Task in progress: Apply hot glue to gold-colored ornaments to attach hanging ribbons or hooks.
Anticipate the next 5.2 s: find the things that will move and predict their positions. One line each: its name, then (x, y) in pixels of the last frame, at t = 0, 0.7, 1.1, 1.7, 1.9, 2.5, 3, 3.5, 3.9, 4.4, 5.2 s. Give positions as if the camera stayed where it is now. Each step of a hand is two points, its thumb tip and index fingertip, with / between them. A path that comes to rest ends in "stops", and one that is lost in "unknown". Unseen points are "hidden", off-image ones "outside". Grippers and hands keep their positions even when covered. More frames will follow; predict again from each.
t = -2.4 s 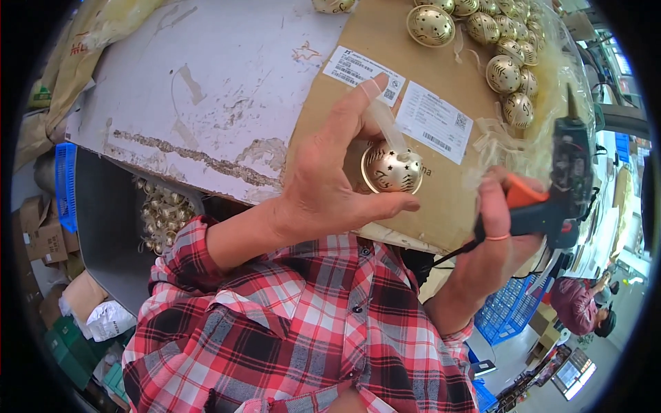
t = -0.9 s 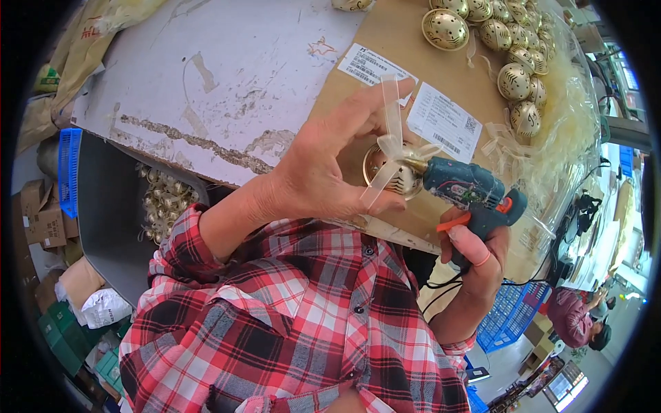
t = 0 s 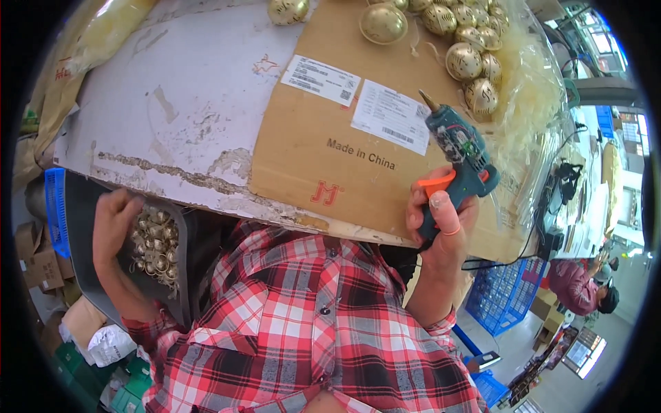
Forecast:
teal hot glue gun: (463, 155) (494, 175) (480, 165) (473, 203) (468, 220) (475, 196) (466, 194) (457, 168) (445, 185) (449, 210) (440, 209)
gold bell ornament: (383, 24) (402, 72) (366, 194) (367, 209) (369, 211) (365, 218) (373, 213) (369, 196) (367, 186) (361, 179) (360, 179)
left hand: (140, 206)/(131, 214) (394, 89)/(401, 58) (354, 211)/(378, 169) (358, 225)/(373, 184) (364, 226)/(372, 187) (365, 239)/(380, 215) (368, 226)/(396, 168) (376, 220)/(374, 128) (373, 217)/(368, 113) (370, 208)/(368, 103) (371, 212)/(368, 104)
right hand: (436, 193)/(434, 174) (447, 188)/(457, 170) (455, 206)/(444, 173) (421, 231)/(434, 214) (402, 249)/(418, 234) (439, 232)/(444, 204) (404, 217)/(422, 203) (392, 197)/(421, 180) (404, 208)/(427, 187) (435, 248)/(427, 224) (429, 246)/(419, 229)

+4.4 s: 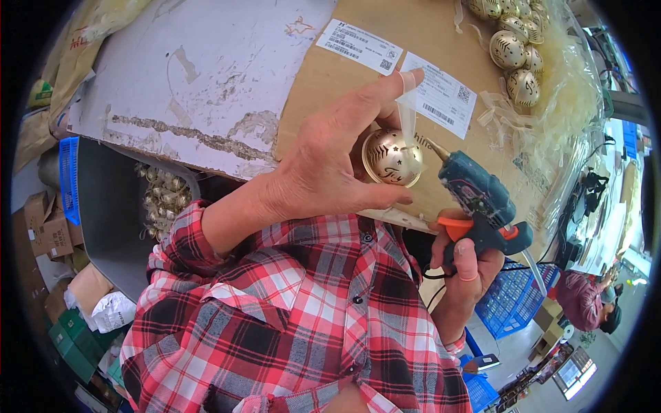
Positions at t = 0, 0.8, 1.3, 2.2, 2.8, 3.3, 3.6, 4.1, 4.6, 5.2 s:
teal hot glue gun: (481, 201) (472, 199) (467, 196) (562, 195) (550, 182) (537, 141) (531, 146) (536, 168) (545, 172) (502, 147)
gold bell ornament: (393, 158) (392, 158) (391, 157) (484, 112) (428, 139) (427, 175) (430, 211) (419, 214) (414, 190) (413, 192)
sheer ribbon bow: hidden hidden hidden hidden (495, 124) (490, 139) (477, 189) (457, 183) (446, 201) (429, 187)
left hand: (400, 190)/(406, 74) (401, 195)/(406, 76) (399, 195)/(405, 75) (469, 140)/(505, 67) (430, 174)/(445, 69) (413, 201)/(485, 127) (409, 255)/(479, 145) (406, 264)/(451, 123) (409, 227)/(439, 119) (415, 225)/(453, 127)
right hand: (465, 241)/(456, 213) (457, 237)/(448, 218) (453, 236)/(447, 221) (523, 208)/(520, 202) (485, 183)/(510, 173) (483, 160)/(496, 155) (496, 194)/(495, 175) (453, 195)/(493, 167) (452, 212)/(491, 190) (439, 187)/(477, 163)

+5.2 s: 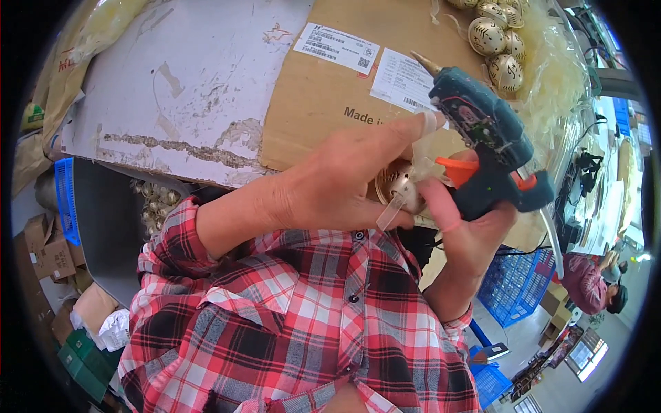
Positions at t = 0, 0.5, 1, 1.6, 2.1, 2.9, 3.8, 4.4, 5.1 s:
teal hot glue gun: (487, 134) (493, 132) (487, 134) (474, 137) (462, 127) (449, 129) (457, 144) (488, 186) (478, 201)
gold bell ornament: (401, 187) (368, 174) (377, 170) (370, 161) (374, 169) (376, 176) (378, 176) (369, 175) (368, 175)
sheer ribbon bow: (415, 181) (419, 189) (397, 159) (398, 152) (394, 143) (389, 155) (388, 153) (393, 162) (389, 161)
left hand: (406, 220)/(435, 119) (373, 217)/(366, 91) (386, 205)/(381, 95) (354, 187)/(352, 109) (366, 140)/(365, 138) (365, 149)/(358, 145) (361, 150)/(356, 146) (356, 191)/(346, 129) (373, 204)/(366, 97)
right hand: (427, 181)/(464, 153) (442, 198)/(458, 154) (410, 170)/(441, 147) (403, 169)/(430, 149) (400, 166)/(428, 145) (407, 175)/(421, 148) (415, 188)/(426, 154) (414, 205)/(420, 191) (468, 241)/(456, 199)

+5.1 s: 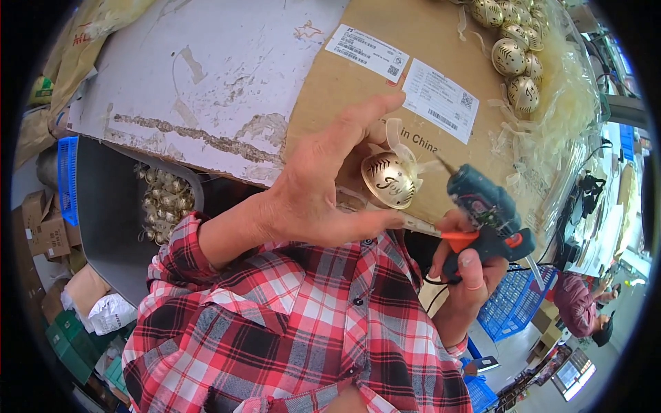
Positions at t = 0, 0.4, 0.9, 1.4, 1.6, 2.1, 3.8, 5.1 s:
teal hot glue gun: (489, 214) (466, 209) (466, 212) (465, 210) (516, 218) (527, 195) (546, 204) (486, 158)
gold bell ornament: (389, 180) (385, 178) (382, 179) (384, 172) (368, 179) (247, 149) hidden hidden
gold bell ornament: hidden hidden hidden hidden outside outside (420, 163) (397, 148)
sheer ribbon bow: (415, 168) (412, 166) (410, 167) (412, 170) (398, 178) (278, 150) hidden hidden
left hand: (390, 209)/(396, 104) (391, 206)/(388, 94) (389, 208)/(390, 95) (382, 199)/(392, 100) (369, 203)/(363, 84) (250, 167)/(172, 67) (415, 206)/(442, 137) (393, 165)/(401, 116)
right hand: (477, 251)/(467, 211) (456, 248)/(447, 214) (450, 242)/(457, 210) (449, 244)/(454, 214) (482, 244)/(478, 215) (492, 224)/(496, 194) (506, 202)/(516, 194) (431, 187)/(457, 153)

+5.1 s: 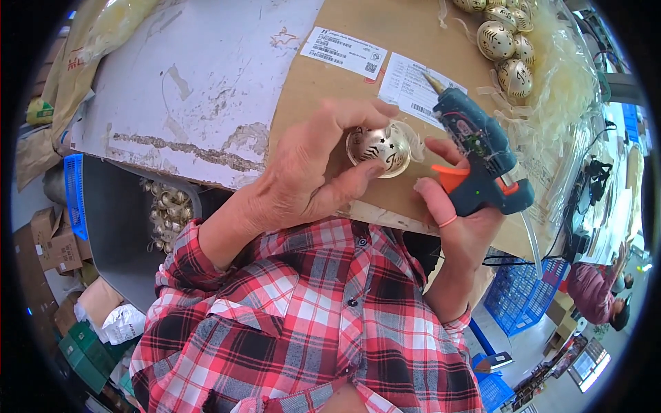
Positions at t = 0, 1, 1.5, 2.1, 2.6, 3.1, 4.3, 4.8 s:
teal hot glue gun: (478, 150) (515, 180) (478, 148) (496, 132) (452, 114) (468, 185) (448, 179) (439, 182)
gold bell ornament: (378, 148) (393, 161) (382, 156) (377, 156) (365, 153) (359, 151) (356, 149) (352, 153)
left hand: (377, 165)/(378, 114) (379, 163)/(413, 136) (386, 170)/(404, 97) (384, 185)/(381, 81) (374, 185)/(364, 74) (363, 179)/(348, 62) (369, 185)/(356, 68) (355, 174)/(334, 68)
right hand: (422, 185)/(448, 148) (438, 177)/(466, 163) (417, 165)/(435, 149) (427, 149)/(447, 140) (391, 150)/(421, 129) (452, 223)/(445, 190) (435, 214)/(431, 192) (423, 220)/(420, 205)

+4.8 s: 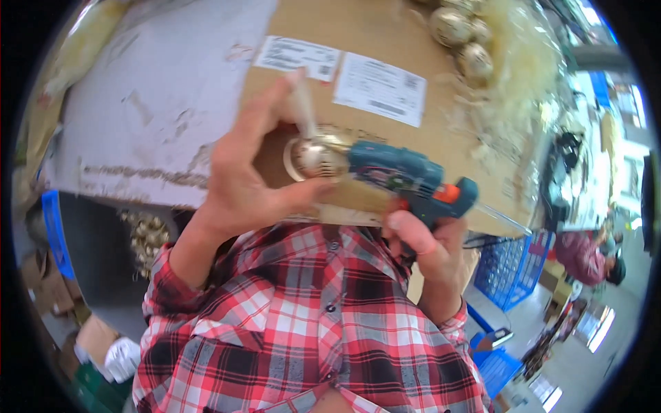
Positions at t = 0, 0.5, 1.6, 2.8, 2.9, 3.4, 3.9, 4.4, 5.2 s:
teal hot glue gun: (408, 176) (543, 189) (506, 174) (490, 141) (508, 143) (521, 169) (520, 198) (512, 179) (486, 154)
gold bell ornament: (316, 158) (319, 155) (366, 203) (361, 209) (362, 208) (366, 190) (365, 182) (367, 184) (347, 169)
sheer ribbon bow: hidden hidden (401, 163) (415, 177) (420, 166) (411, 248) (385, 297) (381, 199) (342, 151)
left hand: (321, 178)/(289, 75) (329, 189)/(292, 83) (365, 252)/(362, 106) (365, 251)/(374, 126) (366, 248)/(374, 124) (373, 219)/(373, 112) (377, 213)/(362, 102) (380, 223)/(360, 104) (364, 202)/(339, 88)
right hand: (396, 216)/(392, 201) (486, 185)/(502, 179) (452, 187)/(462, 179) (415, 180)/(437, 152) (430, 176)/(454, 151) (420, 238)/(462, 200) (426, 301)/(459, 232) (402, 189)/(442, 196) (454, 181)/(449, 164)

